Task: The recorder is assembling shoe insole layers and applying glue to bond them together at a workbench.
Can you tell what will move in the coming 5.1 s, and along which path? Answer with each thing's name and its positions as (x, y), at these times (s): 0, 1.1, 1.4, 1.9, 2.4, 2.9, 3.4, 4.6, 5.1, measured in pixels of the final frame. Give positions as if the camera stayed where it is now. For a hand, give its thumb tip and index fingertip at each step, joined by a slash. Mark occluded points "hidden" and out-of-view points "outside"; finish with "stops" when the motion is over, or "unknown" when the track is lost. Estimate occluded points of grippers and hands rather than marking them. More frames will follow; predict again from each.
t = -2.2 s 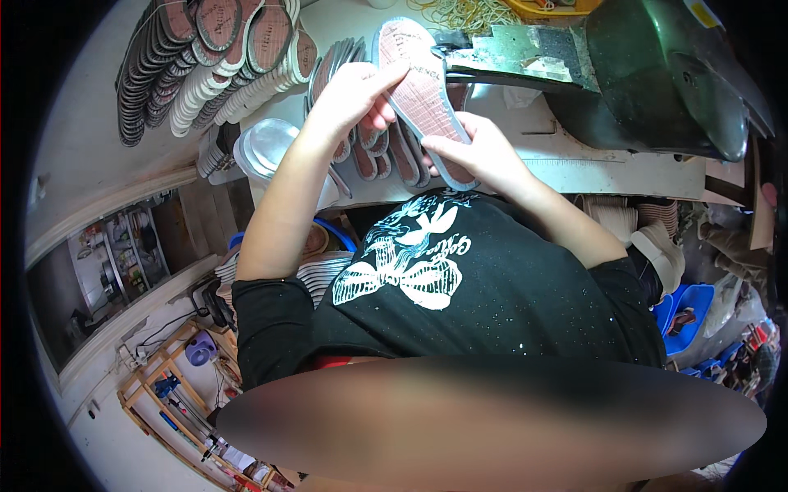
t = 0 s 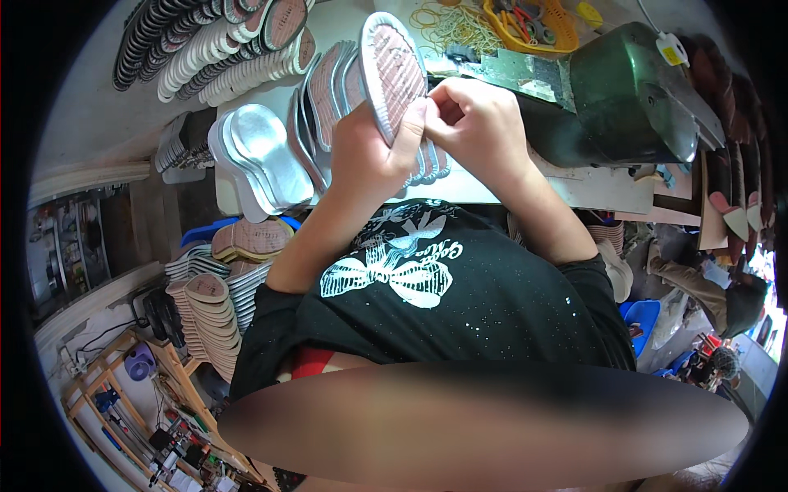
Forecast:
pink insole with silver cover: (394, 84) (439, 84) (410, 79) (323, 92) stops
pink insole with silver cover: (268, 154) (268, 154) (268, 154) (268, 155) (255, 187) (296, 134) (297, 139) (348, 105) (386, 116)
left hand: (421, 108)/(416, 101) (426, 47)/(402, 49) (393, 38)/(385, 52) (279, 143)/(251, 153) (243, 129)/(223, 113) (320, 75)/(318, 62) (298, 82)/(313, 64) (413, 101)/(352, 53) (383, 91)/(363, 52)
right hand: (427, 109)/(439, 109) (469, 122)/(457, 139) (437, 116)/(435, 134) (382, 172)/(401, 172) (364, 166)/(355, 141) (378, 145)/(370, 113) (413, 201)/(392, 175) (412, 115)/(407, 108) (411, 122)/(404, 129)

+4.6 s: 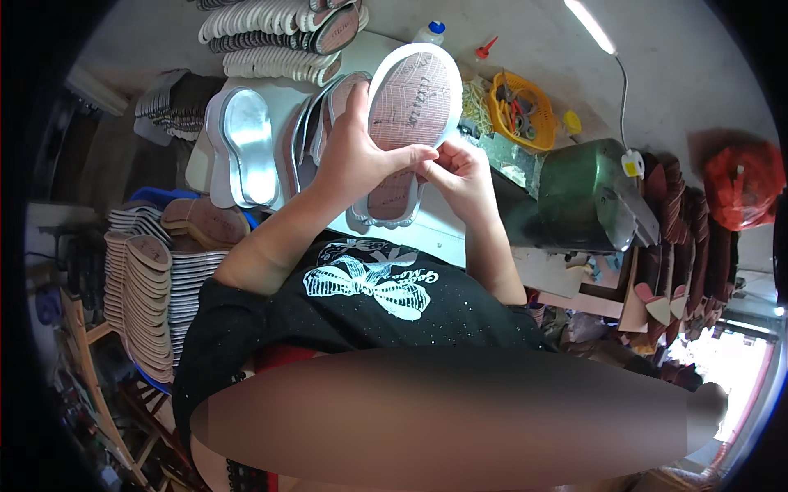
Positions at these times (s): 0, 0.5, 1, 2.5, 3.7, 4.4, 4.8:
pink insole with silver cover: (404, 129) (420, 150) (422, 163) (442, 123) (422, 113) (385, 133) (387, 157)
left hand: (432, 150)/(398, 90) (422, 132)/(407, 94) (435, 165)/(422, 106) (437, 79)/(419, 60) (431, 117)/(411, 109) (427, 127)/(404, 124) (433, 133)/(404, 131)
right hand: (419, 161)/(416, 153) (423, 165)/(411, 170) (425, 169)/(408, 168) (441, 156)/(424, 155) (454, 131)/(428, 131) (454, 136)/(437, 131) (455, 134)/(441, 132)

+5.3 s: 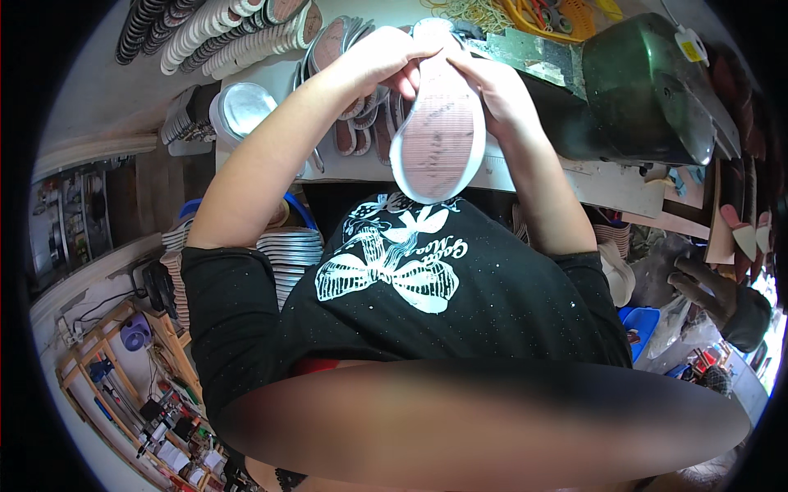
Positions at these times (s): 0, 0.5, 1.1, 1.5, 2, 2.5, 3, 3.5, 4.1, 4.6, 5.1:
pink insole with silver cover: (437, 121) (435, 80) (424, 50) (423, 42) (409, 33) (404, 41) (378, 69) (382, 84) (433, 82) (437, 58) (333, 72)
left hand: (441, 45)/(428, 72) (429, 17)/(397, 38) (440, 32)/(434, 37) (430, 41)/(442, 10) (427, 36)/(422, 26) (425, 36)/(405, 32) (428, 49)/(400, 50) (425, 46)/(400, 53) (437, 52)/(405, 80) (439, 33)/(409, 46) (254, 80)/(252, 103)
right hand: (458, 59)/(446, 62) (449, 95)/(440, 92) (435, 84)/(428, 77) (444, 51)/(432, 50) (449, 50)/(431, 51) (458, 44)/(435, 49) (456, 42)/(442, 42) (446, 38)/(437, 48) (433, 82)/(423, 91) (464, 91)/(450, 110) (366, 100)/(378, 96)

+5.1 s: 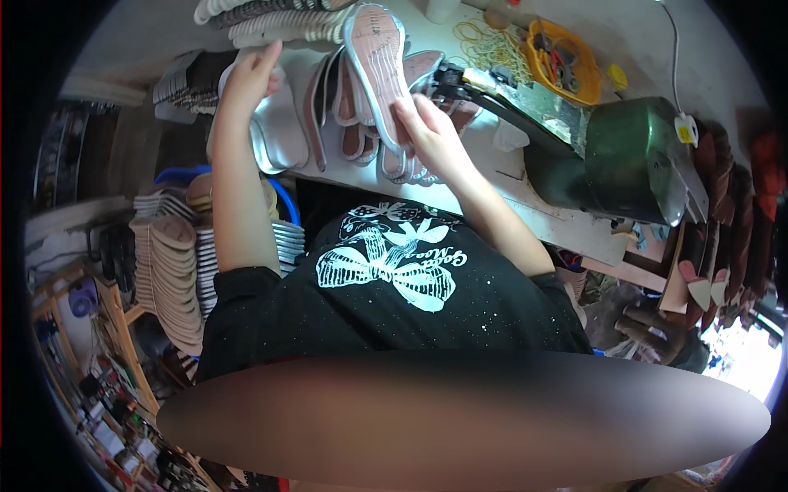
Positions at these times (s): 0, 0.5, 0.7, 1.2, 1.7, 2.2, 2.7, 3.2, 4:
pink insole with silver cover: (382, 76) (359, 78) stops
pink insole with silver cover: (281, 125) (282, 113) (255, 116) (433, 151) (415, 152) (421, 171) (407, 140) (428, 127) (464, 102)
left hand: (291, 56)/(277, 79) (274, 117)/(261, 115) (257, 107)/(243, 99) (407, 159)/(388, 135) (401, 102)/(409, 92) (416, 111)/(431, 102) (432, 140)/(397, 87) (452, 135)/(418, 78) (459, 52)/(443, 48)
right hand: (401, 112)/(406, 112) (393, 181)/(394, 175) (396, 198)/(394, 194) (436, 160)/(408, 164) (429, 165)/(419, 154) (427, 163)/(426, 133) (426, 155)/(431, 157) (432, 167)/(432, 167) (489, 98)/(470, 102)

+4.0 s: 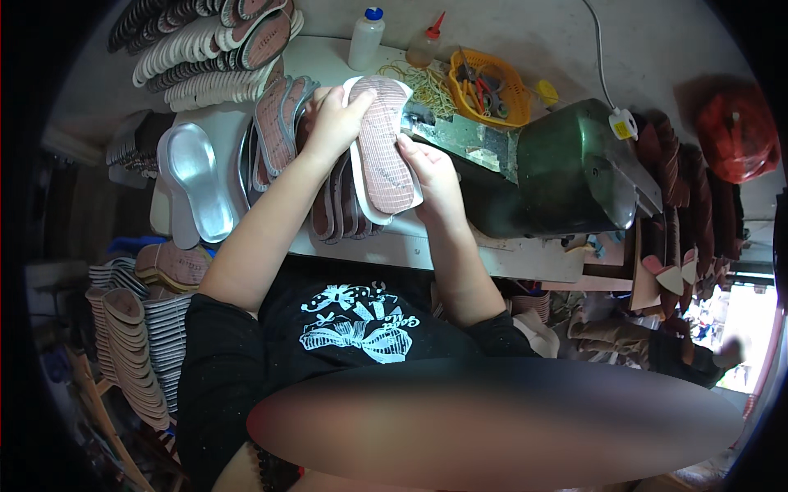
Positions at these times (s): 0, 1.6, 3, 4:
pink insole with silver cover: (382, 148) (387, 111) (358, 112) (315, 155)
left hand: (373, 95)/(360, 94) (392, 69)/(370, 70) (379, 114)/(365, 105) (379, 120)/(359, 127)
right hand: (405, 139)/(387, 146) (399, 160)/(380, 170) (400, 124)/(373, 130) (397, 124)/(382, 128)

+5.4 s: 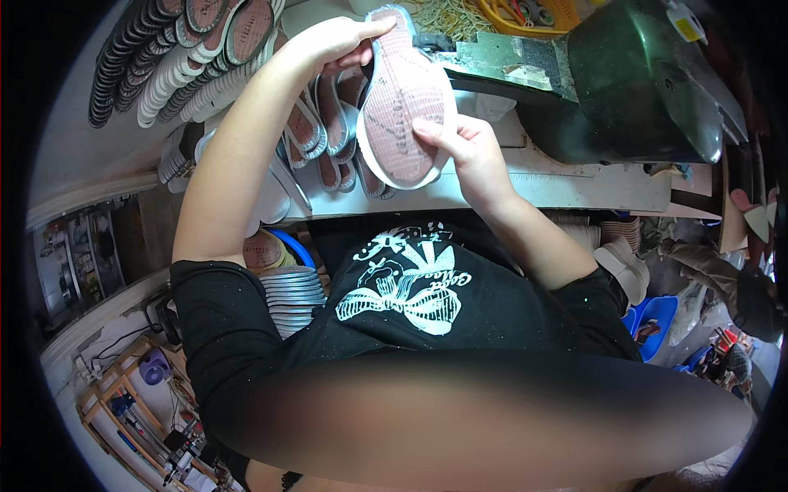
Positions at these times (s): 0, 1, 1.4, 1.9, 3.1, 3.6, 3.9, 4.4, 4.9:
pink insole with silver cover: (404, 103) (383, 61) (373, 55) (356, 67) (411, 96) (383, 88) (300, 110) (287, 104) (287, 104)
pink insole with silver cover: (272, 197) (272, 197) (272, 197) (272, 197) (272, 197) (272, 197) (251, 176) (218, 156) (352, 137)
left hand: (394, 23)/(365, 59) (392, 43)/(384, 17) (381, 43)/(373, 39) (371, 56)/(363, 57) (400, 76)/(373, 107) (365, 60)/(351, 90) (239, 149)/(218, 159) (231, 150)/(211, 144) (323, 122)/(262, 92)
right hand: (421, 127)/(408, 129) (401, 80)/(385, 80) (419, 61)/(393, 71) (416, 61)/(397, 70) (428, 108)/(416, 111) (419, 121)/(415, 135) (339, 141)/(354, 125) (356, 179)/(353, 165) (391, 198)/(383, 151)

